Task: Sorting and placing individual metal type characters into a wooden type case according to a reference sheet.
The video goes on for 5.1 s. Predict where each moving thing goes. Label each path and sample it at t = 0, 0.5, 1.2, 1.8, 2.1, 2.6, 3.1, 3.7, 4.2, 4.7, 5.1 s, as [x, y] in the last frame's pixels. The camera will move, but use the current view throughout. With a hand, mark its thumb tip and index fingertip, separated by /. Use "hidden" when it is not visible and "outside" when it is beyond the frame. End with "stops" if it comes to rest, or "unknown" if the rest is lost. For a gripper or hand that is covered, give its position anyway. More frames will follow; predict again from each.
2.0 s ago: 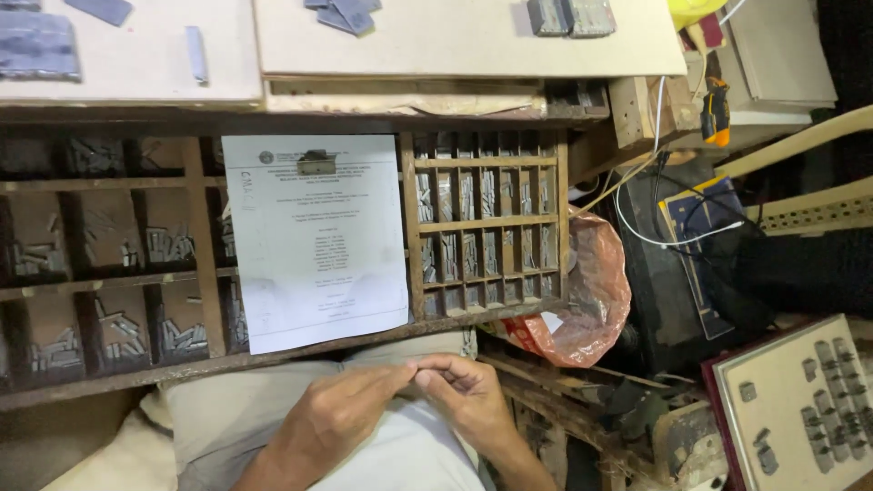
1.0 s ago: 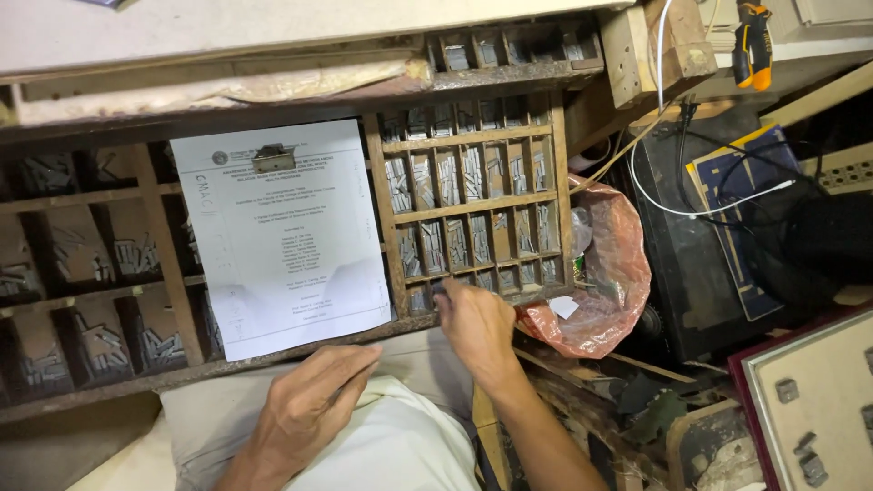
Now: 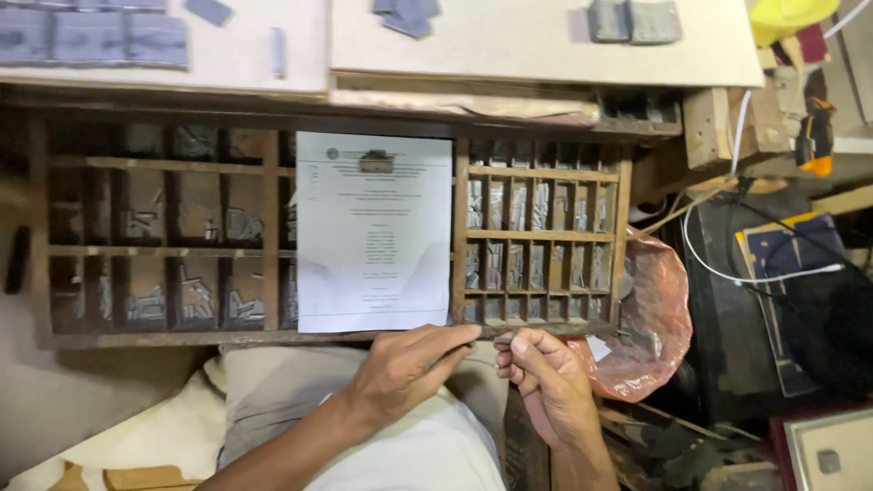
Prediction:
small metal type piece: [501, 342] [467, 341] [465, 353] [450, 349] [450, 349] [453, 352] [459, 352] [437, 356] [441, 351] [441, 354] [448, 351]
left hand: [466, 355]/[476, 329] [452, 353]/[458, 325] [449, 365]/[456, 345] [445, 357]/[448, 328] [443, 358]/[448, 327] [446, 360]/[449, 332] [448, 357]/[452, 342] [442, 337]/[443, 331] [447, 361]/[451, 336] [446, 365]/[450, 330] [442, 356]/[447, 340]
right hand: [517, 344]/[511, 348] [505, 348]/[491, 335] [476, 362]/[467, 363] [468, 358]/[453, 357] [464, 358]/[452, 356] [469, 359]/[455, 350] [479, 360]/[465, 351] [433, 369]/[445, 346] [438, 368]/[446, 363] [438, 372]/[446, 366] [454, 362]/[450, 351]

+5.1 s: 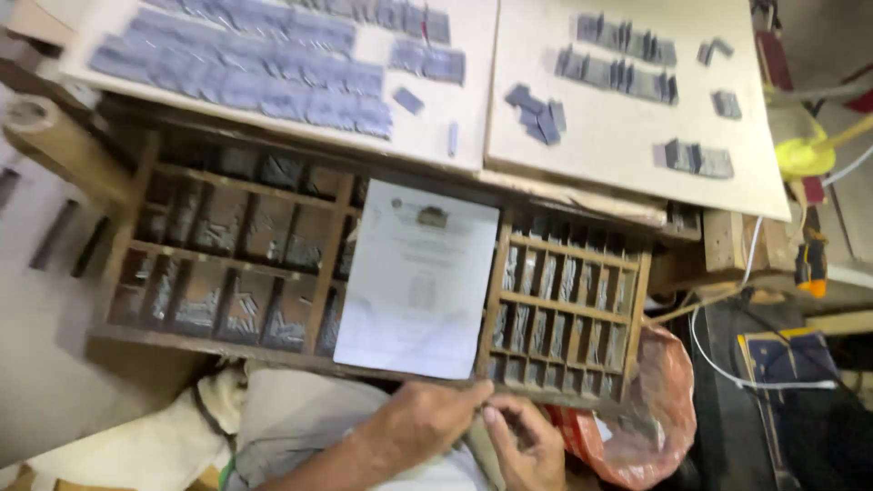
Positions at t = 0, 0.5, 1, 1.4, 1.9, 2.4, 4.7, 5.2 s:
small metal type piece: [486, 402] [497, 404] [507, 405] [514, 406] [509, 361] [510, 364] outside outside
left hand: [482, 405]/[489, 390] [460, 411]/[491, 387] [456, 409]/[487, 397] [362, 329]/[374, 325] [286, 299]/[287, 277] [284, 298]/[289, 275] unknown
right hand: [489, 414]/[484, 403] [483, 418]/[482, 407] [478, 428]/[475, 416] [515, 409]/[518, 399] [517, 370]/[518, 366] [519, 371]/[520, 367] [459, 12]/[457, 6] outside

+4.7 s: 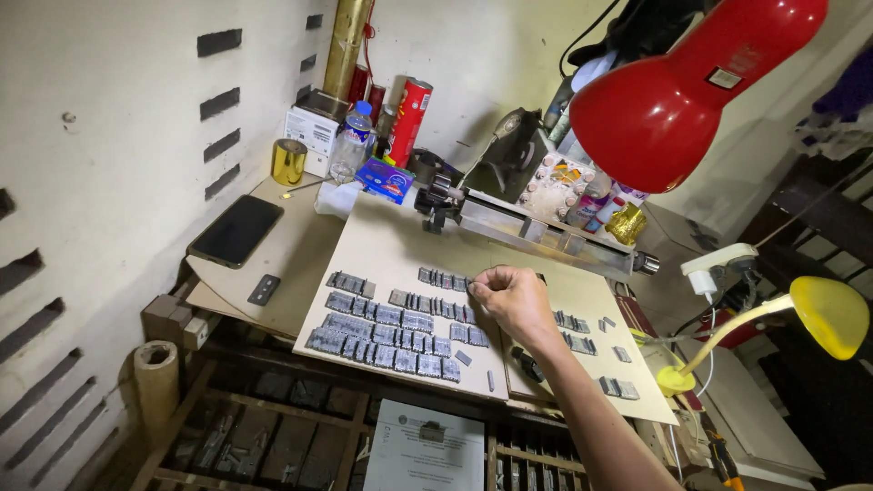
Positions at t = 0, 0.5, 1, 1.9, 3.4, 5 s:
small metal type piece: hidden hidden hidden hidden outside [529, 442]

